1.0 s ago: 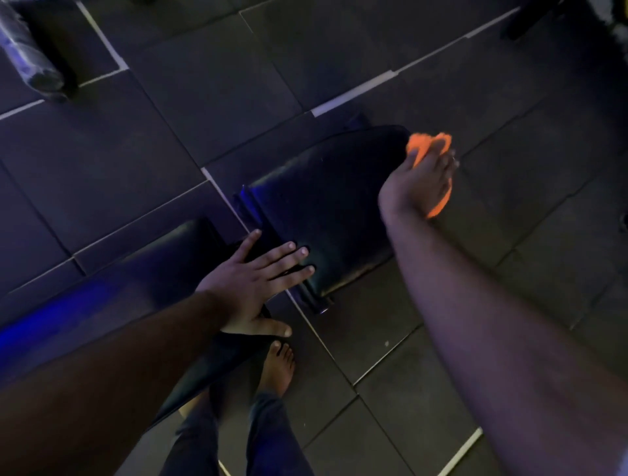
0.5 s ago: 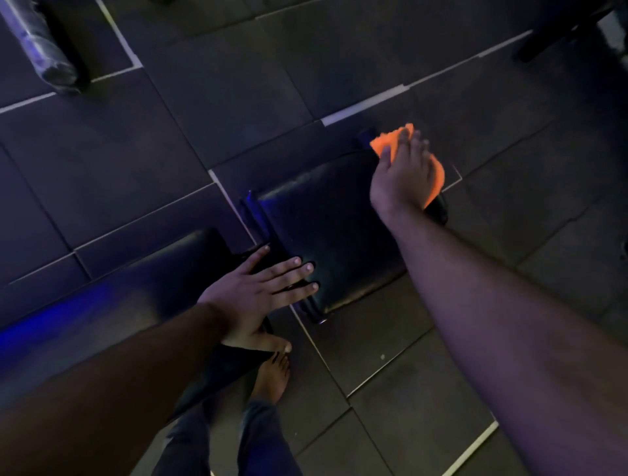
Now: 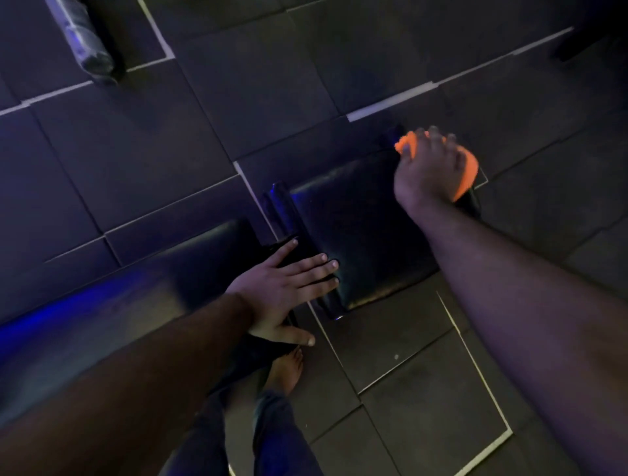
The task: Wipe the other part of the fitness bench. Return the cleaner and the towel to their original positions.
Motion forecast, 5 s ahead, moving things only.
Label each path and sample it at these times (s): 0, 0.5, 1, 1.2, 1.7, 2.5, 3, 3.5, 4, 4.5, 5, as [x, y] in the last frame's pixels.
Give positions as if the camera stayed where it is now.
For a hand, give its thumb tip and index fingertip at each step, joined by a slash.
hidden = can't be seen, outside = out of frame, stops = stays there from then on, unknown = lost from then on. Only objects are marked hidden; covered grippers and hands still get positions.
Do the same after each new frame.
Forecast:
orange cleaning cloth: [440, 160] [380, 174] [372, 218] [355, 191] [408, 187] [364, 273] [356, 174] [256, 255] outside outside outside
left hand: [313, 335]/[334, 275] [310, 341]/[332, 281] [284, 269]/[290, 209] [288, 263]/[284, 193] [288, 275]/[299, 207] [344, 237]/[351, 187] [265, 204]/[254, 170] [113, 318]/[111, 250] outside outside unknown
right hand: [408, 147]/[422, 130] [357, 188]/[364, 156] [366, 241]/[363, 201] [316, 208]/[320, 170] [382, 205]/[397, 172] [341, 288]/[345, 255] [351, 169]/[365, 146] [247, 265]/[250, 246] outside outside outside

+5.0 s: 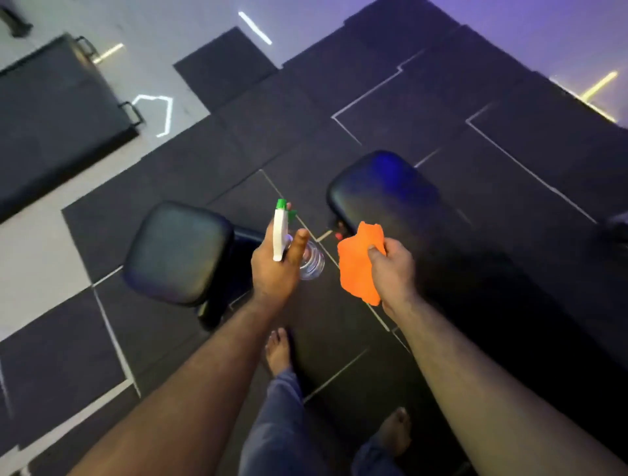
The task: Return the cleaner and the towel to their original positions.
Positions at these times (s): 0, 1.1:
orange cleaning cloth: [360, 262] [177, 229]
clear spray bottle with white and green nozzle: [297, 247] [119, 246]
left hand: [300, 230]/[291, 228] [103, 227]/[90, 226]
right hand: [370, 249]/[367, 248] [186, 252]/[167, 246]

